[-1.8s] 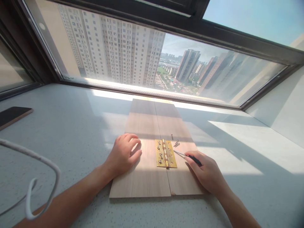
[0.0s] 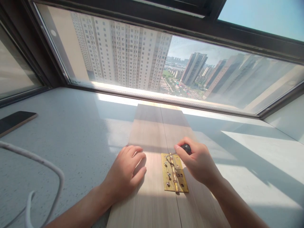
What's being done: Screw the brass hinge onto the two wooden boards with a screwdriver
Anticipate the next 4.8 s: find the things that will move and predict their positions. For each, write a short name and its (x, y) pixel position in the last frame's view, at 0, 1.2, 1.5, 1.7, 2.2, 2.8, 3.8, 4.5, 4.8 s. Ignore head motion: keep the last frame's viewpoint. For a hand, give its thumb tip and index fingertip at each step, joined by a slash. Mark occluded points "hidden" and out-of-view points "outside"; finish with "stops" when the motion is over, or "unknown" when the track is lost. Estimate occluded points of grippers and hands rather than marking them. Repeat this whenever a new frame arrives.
black-handled screwdriver: (182, 151) (175, 153) (175, 150) (176, 148) (173, 147) stops
left hand: (143, 166)/(147, 160) (180, 158)/(181, 153) (181, 155)/(178, 153) (179, 151)/(178, 151) (174, 155)/(177, 140) (174, 153)/(171, 155) (173, 158)/(179, 156) (174, 155)/(172, 151) (175, 159)/(176, 158)
right hand: (176, 147)/(180, 155) (197, 145)/(192, 136) (203, 151)/(198, 149) (181, 147)/(187, 160) (171, 147)/(178, 152) (173, 143)/(185, 152) (173, 150)/(181, 157) (175, 149)/(184, 157) (179, 150)/(185, 154)

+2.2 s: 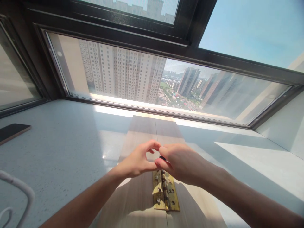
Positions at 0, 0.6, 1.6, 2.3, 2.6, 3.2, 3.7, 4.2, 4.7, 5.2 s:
left hand: (162, 168)/(165, 152) (164, 166)/(160, 168) (161, 171)/(167, 169) (163, 168)/(161, 164) (164, 172)/(165, 171) (163, 169)/(165, 170) (163, 168)/(162, 160) (167, 168)/(164, 162) (167, 166)/(163, 154) (167, 167)/(166, 151)
right hand: (160, 160)/(167, 165) (161, 155)/(174, 164) (161, 163)/(168, 170) (163, 162)/(171, 170) (167, 163)/(172, 166) (160, 162)/(169, 165) (160, 158)/(164, 161) (161, 157)/(165, 161) (160, 153)/(166, 157) (159, 161)/(158, 159)

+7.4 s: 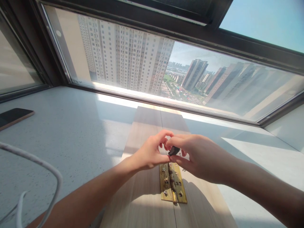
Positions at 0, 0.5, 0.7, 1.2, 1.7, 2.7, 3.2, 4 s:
black-handled screwdriver: (172, 152) (171, 152) (169, 151) (182, 152) (218, 180) (216, 180) stops
metal screw: hidden hidden hidden (163, 161) hidden hidden hidden (184, 160)
left hand: (176, 161)/(176, 141) (174, 161)/(178, 134) (173, 162)/(177, 136) (162, 164)/(167, 158) (169, 166)/(165, 166) (168, 164)/(162, 163) (167, 163)/(160, 163) (189, 157)/(182, 158)
right hand: (173, 156)/(172, 155) (173, 157)/(169, 151) (170, 154)/(175, 156) (190, 155)/(183, 152) (227, 179)/(222, 180) (224, 176)/(217, 180) stops

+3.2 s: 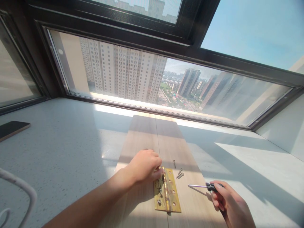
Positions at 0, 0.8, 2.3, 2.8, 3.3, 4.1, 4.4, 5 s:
black-handled screwdriver: (208, 186) (208, 187) (206, 187) (201, 175) (186, 173) (172, 172) (169, 170) (168, 169)
left hand: (160, 171)/(154, 171) (180, 163)/(174, 164) (133, 154)/(121, 163) (134, 157)/(122, 165) (134, 157)/(122, 166) (134, 158)/(122, 166) stops
right hand: (215, 181)/(210, 185) (215, 180)/(210, 186) (214, 181)/(208, 186) (209, 177)/(206, 176) (191, 178)/(191, 176) (173, 168)/(175, 174) (169, 166)/(172, 173) (167, 163)/(176, 172)

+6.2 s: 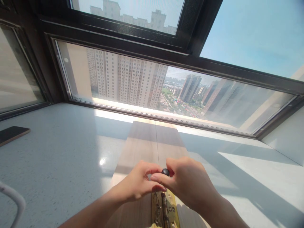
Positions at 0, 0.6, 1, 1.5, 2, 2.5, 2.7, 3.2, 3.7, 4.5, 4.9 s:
black-handled screwdriver: (164, 174) (159, 168) (162, 182) (161, 180) (160, 181) (165, 175) hidden hidden hidden (165, 178) (163, 173)
left hand: (165, 188)/(164, 190) (159, 182)/(156, 185) (166, 189)/(162, 187) (163, 183)/(158, 186) (163, 187)/(158, 185) (162, 189)/(167, 197) (158, 187)/(162, 196) (159, 188)/(163, 198) (159, 188)/(162, 198) (163, 189)/(166, 203) (162, 184)/(164, 197)
right hand: (155, 171)/(172, 181) (161, 168)/(166, 176) (163, 167)/(176, 188) (161, 169)/(173, 180) (162, 168)/(174, 183) (159, 171)/(176, 187) (163, 171)/(172, 186) (161, 180)/(169, 186) (161, 174)/(174, 190) (156, 173)/(175, 188) (161, 172)/(172, 184)

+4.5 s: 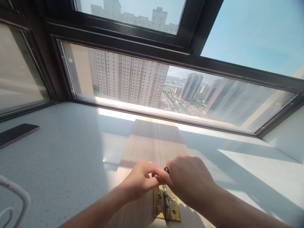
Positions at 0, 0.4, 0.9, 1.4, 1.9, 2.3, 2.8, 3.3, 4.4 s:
black-handled screwdriver: (166, 170) (165, 167) (165, 169) (164, 168) (164, 170) (165, 168) (163, 174) (165, 168) (160, 174)
left hand: (165, 180)/(167, 192) (164, 176)/(166, 187) (165, 178)/(168, 180) (160, 177)/(164, 186) (162, 179)/(164, 187) (160, 178)/(165, 188) (166, 182)/(164, 187) (162, 178)/(165, 189) (164, 183)/(161, 188)
right hand: (158, 166)/(176, 180) (163, 165)/(172, 176) (166, 175)/(171, 176) (161, 168)/(172, 181) (161, 171)/(174, 180) (163, 168)/(172, 180) (164, 177)/(169, 180) (164, 169)/(172, 179) (165, 178)/(168, 180)

